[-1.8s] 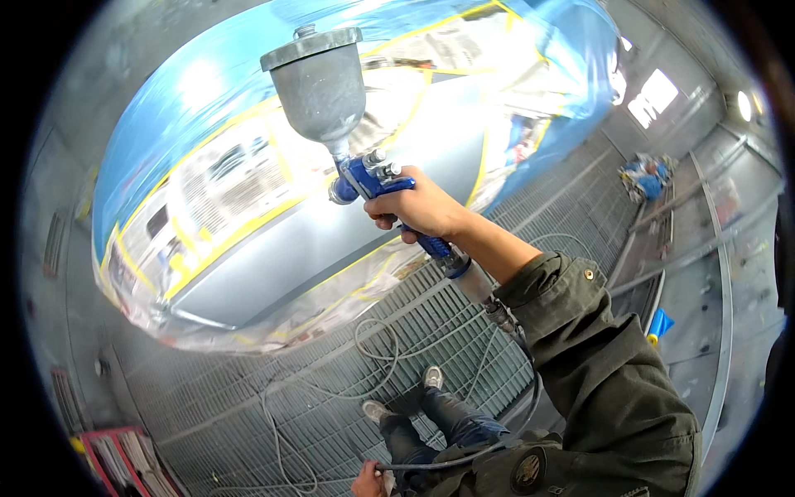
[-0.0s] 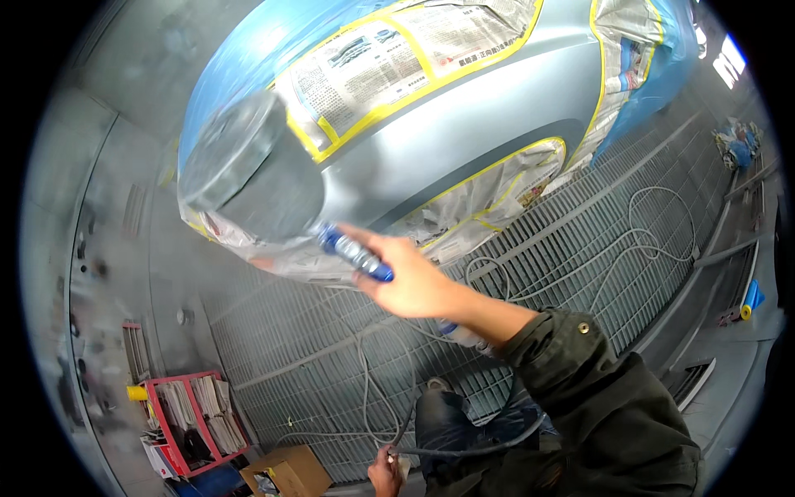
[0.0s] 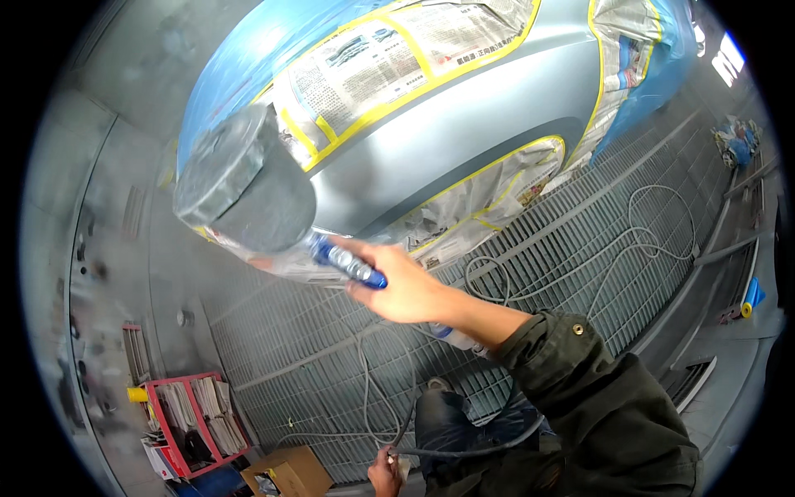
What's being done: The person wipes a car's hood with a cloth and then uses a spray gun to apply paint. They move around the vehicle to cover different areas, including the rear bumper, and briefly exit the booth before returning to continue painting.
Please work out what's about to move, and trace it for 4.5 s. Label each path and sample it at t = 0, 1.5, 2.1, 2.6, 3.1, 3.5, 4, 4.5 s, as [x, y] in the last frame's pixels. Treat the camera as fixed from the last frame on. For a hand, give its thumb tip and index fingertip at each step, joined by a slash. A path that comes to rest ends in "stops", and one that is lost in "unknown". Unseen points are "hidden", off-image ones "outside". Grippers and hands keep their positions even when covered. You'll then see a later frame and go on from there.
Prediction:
blue spray gun with gray cup: [304, 236] [642, 114] [526, 172] [415, 254] [534, 193] [608, 152] [637, 134] [604, 170]
gray air hose: [491, 450] [606, 332] [533, 403] [480, 417] [517, 388] [554, 347] [579, 305] [572, 306]
pale yellow cloth: [402, 467] hidden [412, 448] [391, 448] [407, 428] [429, 398] [451, 364] [467, 345]
left hand: [395, 456]/[392, 449] [459, 399]/[455, 394] [411, 430]/[406, 423] [385, 430]/[379, 429] [401, 407]/[398, 403] [441, 380]/[440, 372] [453, 356]/[448, 353] [463, 333]/[459, 334]
right hand: [360, 282]/[337, 236] [640, 127]/[640, 123] [542, 222]/[538, 178] [444, 293]/[428, 259] [540, 233]/[536, 199] [607, 186]/[603, 162] [627, 161]/[629, 144] [603, 198]/[599, 188]

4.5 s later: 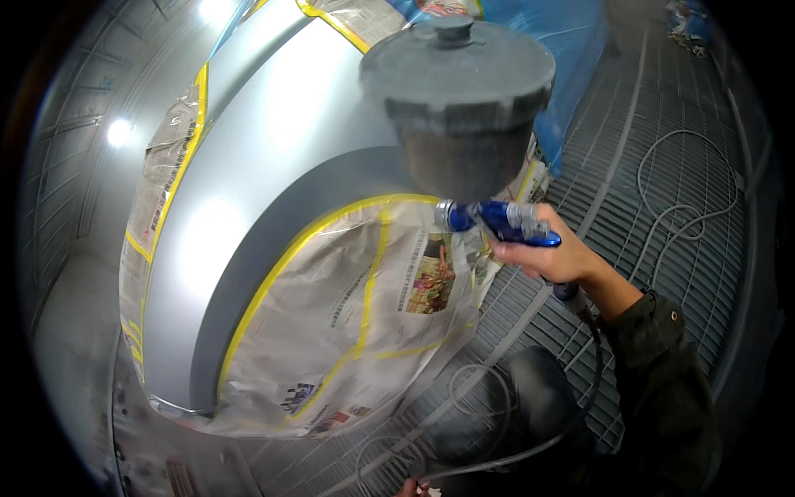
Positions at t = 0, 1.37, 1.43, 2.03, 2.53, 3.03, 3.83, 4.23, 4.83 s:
blue spray gun with gray cup: [475, 196] [556, 236] [557, 237] [534, 238] [529, 279] [451, 366] hidden hidden hidden
gray air hose: [547, 444] [503, 430] [503, 430] [482, 436] [435, 485] outside outside outside outside
pale yellow cloth: [430, 492] hidden hidden hidden outside outside outside outside outside
left hand: [420, 481]/[420, 480] outside/[374, 496] outside outside [377, 491]/[371, 487] outside outside outside outside
right hand: [501, 254]/[490, 236] [542, 260]/[540, 263] [539, 262]/[537, 264] [516, 277]/[506, 269] [531, 324]/[508, 301] [439, 430]/[439, 378] unknown

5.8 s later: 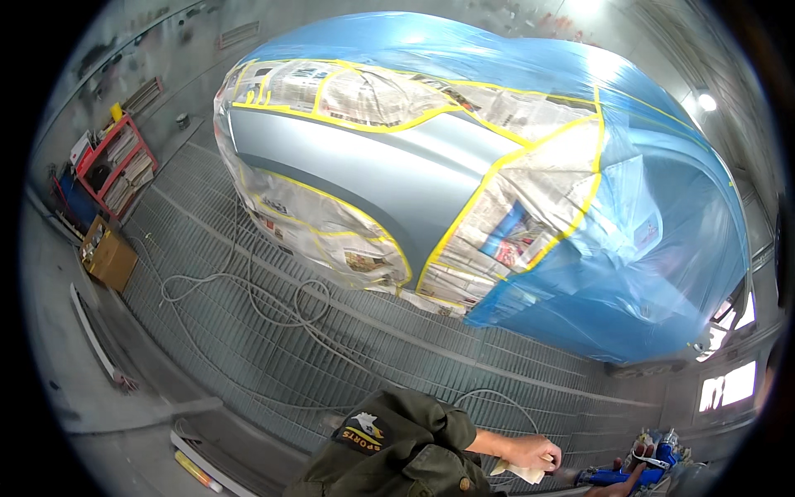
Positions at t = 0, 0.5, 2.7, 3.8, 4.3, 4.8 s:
blue spray gun with gray cup: [665, 457] [691, 423] hidden [696, 439] [699, 439] [702, 426]
gray air hose: [497, 398] [535, 428] [428, 394] [428, 394] hidden hidden
pale yellow cloth: [522, 471] [594, 454] [572, 395] hidden [643, 395] [686, 394]
left hand: [551, 471]/[553, 468] [607, 458]/[610, 443] [590, 412]/[587, 405] [565, 434]/[562, 436] [647, 392]/[643, 390] [689, 389]/[686, 388]
right hand: [647, 458]/[644, 448] [677, 420]/[676, 410] [692, 412]/[688, 418] [689, 438]/[687, 440] [696, 435]/[694, 438] [700, 423]/[699, 425]

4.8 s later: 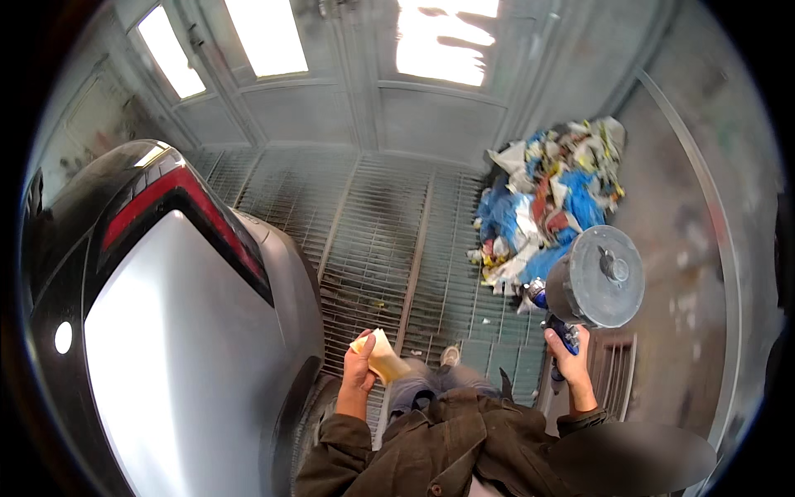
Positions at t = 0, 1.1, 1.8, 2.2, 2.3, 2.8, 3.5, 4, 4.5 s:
blue spray gun with gray cup: [569, 301] [310, 63] [187, 83] [166, 108] [154, 113] [137, 135] [144, 119] [147, 114] [146, 112]
pale yellow cloth: [383, 357] [283, 102] [190, 93] hidden hidden hidden [134, 134] stops
left hand: [366, 335]/[365, 329] [279, 103]/[280, 102] [194, 90]/[186, 92] [166, 112]/[163, 116] [158, 115]/[157, 119] [141, 132]/[139, 135] [140, 127]/[140, 124] [143, 124]/[143, 120] [142, 121]/[142, 119]
right hand: [542, 330]/[549, 335] [310, 73]/[313, 71] [187, 92]/[185, 92] [163, 110]/[162, 115] [156, 109]/[154, 110] [143, 105]/[142, 107] [140, 96]/[141, 97] stops

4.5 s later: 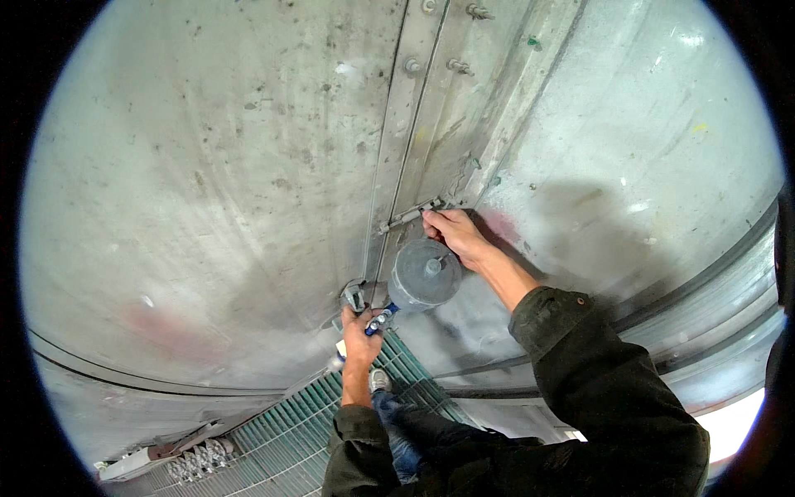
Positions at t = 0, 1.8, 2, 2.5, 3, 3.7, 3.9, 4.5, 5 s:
blue spray gun with gray cup: [404, 296] [406, 307] [415, 307] [408, 304] [409, 306] [459, 345] [452, 345] [394, 357] [332, 301]
pale yellow cloth: [342, 349] [332, 346] [341, 345] [335, 346] [336, 346] [365, 329] [326, 313] [253, 277] [212, 253]
gray metal booth door: [224, 199] [224, 199] [224, 199] [224, 199] [224, 199] [218, 218] [198, 203] [127, 223] [112, 262]
left hand: [377, 325]/[378, 311] [374, 335]/[378, 318] [376, 337]/[382, 318] [372, 340]/[378, 315] [368, 340]/[377, 314] [359, 334]/[373, 325] [350, 316]/[360, 314] [262, 237]/[268, 235] [206, 248]/[207, 233]
right hand: [424, 214]/[425, 232] [435, 213]/[431, 232] [458, 252]/[445, 257] [384, 306]/[385, 316] [381, 310]/[379, 314] [441, 354]/[434, 336] [440, 357]/[431, 341] [392, 348]/[386, 334] [335, 296]/[332, 286]

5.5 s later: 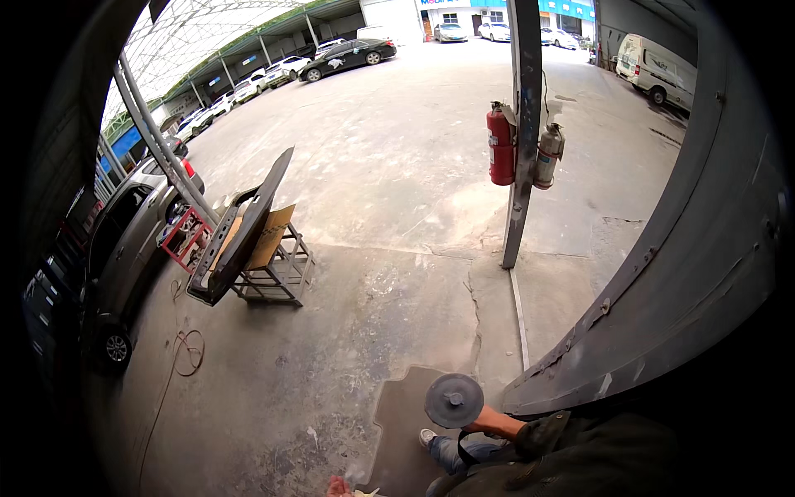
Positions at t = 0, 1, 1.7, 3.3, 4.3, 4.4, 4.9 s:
blue spray gun with gray cup: [456, 408] [555, 268] [658, 188] [724, 146] [752, 174] [754, 174] [767, 189]
pale yellow cloth: [364, 492] [518, 286] hidden [710, 154] [735, 166] [737, 167] [762, 188]
left hand: [341, 486]/[335, 481] [521, 291]/[530, 288] [641, 223]/[643, 223] [712, 153]/[713, 157] [734, 163]/[735, 166] [737, 165]/[738, 167] [762, 186]/[763, 189]
right hand: [455, 418]/[448, 412] [544, 271]/[548, 266] [648, 190]/[652, 192] [720, 148]/[717, 151] [749, 171]/[749, 173] [750, 172]/[750, 173] [763, 185]/[766, 190]

